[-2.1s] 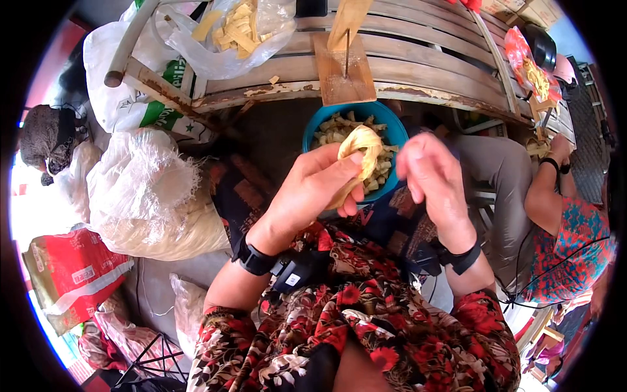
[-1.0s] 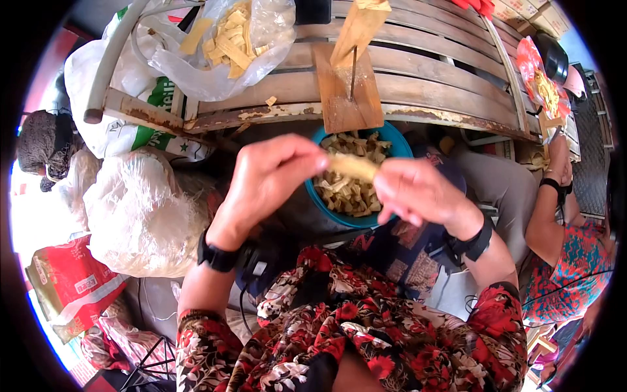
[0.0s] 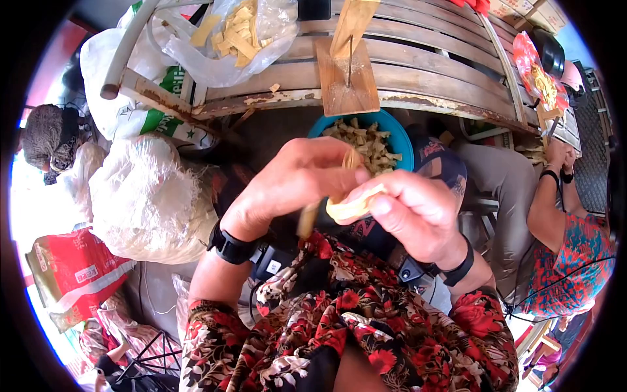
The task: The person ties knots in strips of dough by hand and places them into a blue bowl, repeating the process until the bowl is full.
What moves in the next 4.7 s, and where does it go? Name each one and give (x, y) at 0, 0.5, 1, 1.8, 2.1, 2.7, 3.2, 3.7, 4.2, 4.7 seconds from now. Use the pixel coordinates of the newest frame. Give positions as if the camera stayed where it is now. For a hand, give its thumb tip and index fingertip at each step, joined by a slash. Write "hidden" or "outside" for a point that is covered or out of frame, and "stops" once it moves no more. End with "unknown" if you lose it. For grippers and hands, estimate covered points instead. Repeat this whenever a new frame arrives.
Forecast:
pale yellow dough strip: (348, 196) (344, 195) (355, 214) (359, 212) (345, 226) (341, 214) (351, 178) (343, 229) (320, 229) (321, 227)
left hand: (346, 171)/(353, 168) (342, 188)/(343, 175) (342, 195)/(361, 201) (318, 211)/(316, 204) (299, 209)/(299, 204) (314, 216)/(298, 224) (339, 216)/(353, 187) (329, 214)/(329, 198) (310, 231)/(309, 218) (314, 238)/(315, 240)
right hand: (390, 184)/(368, 186) (369, 187)/(372, 166) (375, 206)/(368, 159) (386, 202)/(362, 220) (391, 233)/(387, 255) (364, 216)/(372, 227) (355, 197)/(344, 197) (337, 246)/(325, 233) (317, 248)/(323, 237) (330, 248)/(346, 245)

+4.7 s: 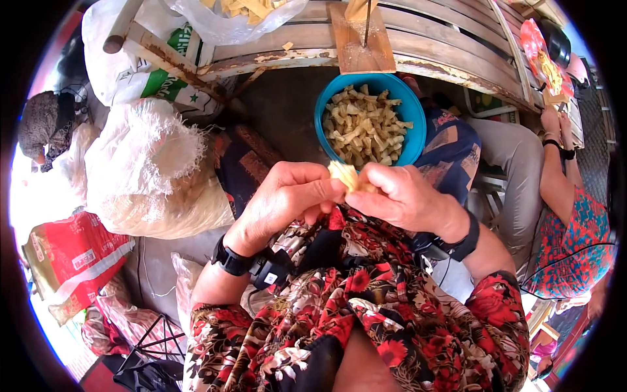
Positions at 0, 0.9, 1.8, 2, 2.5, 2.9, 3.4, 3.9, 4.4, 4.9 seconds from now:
pale yellow dough strip: (345, 177) (383, 150) hidden hidden hidden hidden hidden hidden hidden hidden
small yellow dough piece: hidden hidden hidden (308, 144) (302, 143) (298, 142) (295, 142) hidden hidden hidden
left hand: (337, 189)/(337, 193) (364, 147)/(360, 161) (290, 71)/(297, 70) (284, 112)/(283, 113) (310, 135)/(309, 131) (322, 150)/(318, 152) (302, 135)/(296, 139) (363, 140)/(356, 103) (371, 140)/(383, 132) (376, 142)/(376, 134)
right hand: (356, 200)/(371, 199) (406, 157)/(409, 159) (389, 114)/(389, 110) (409, 129)/(409, 128) (456, 152)/(452, 138) (457, 146)/(453, 136) (462, 152)/(459, 143) (469, 159)/(467, 152) (469, 160)/(466, 149) (466, 156)/(464, 144)

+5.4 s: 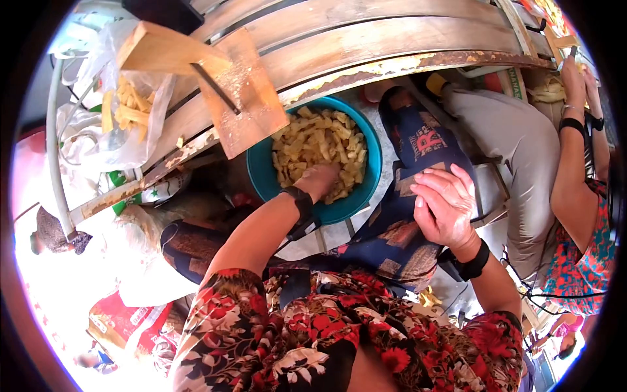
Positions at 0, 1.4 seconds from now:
left hand: (332, 186)/(336, 172) (329, 161)/(327, 149)

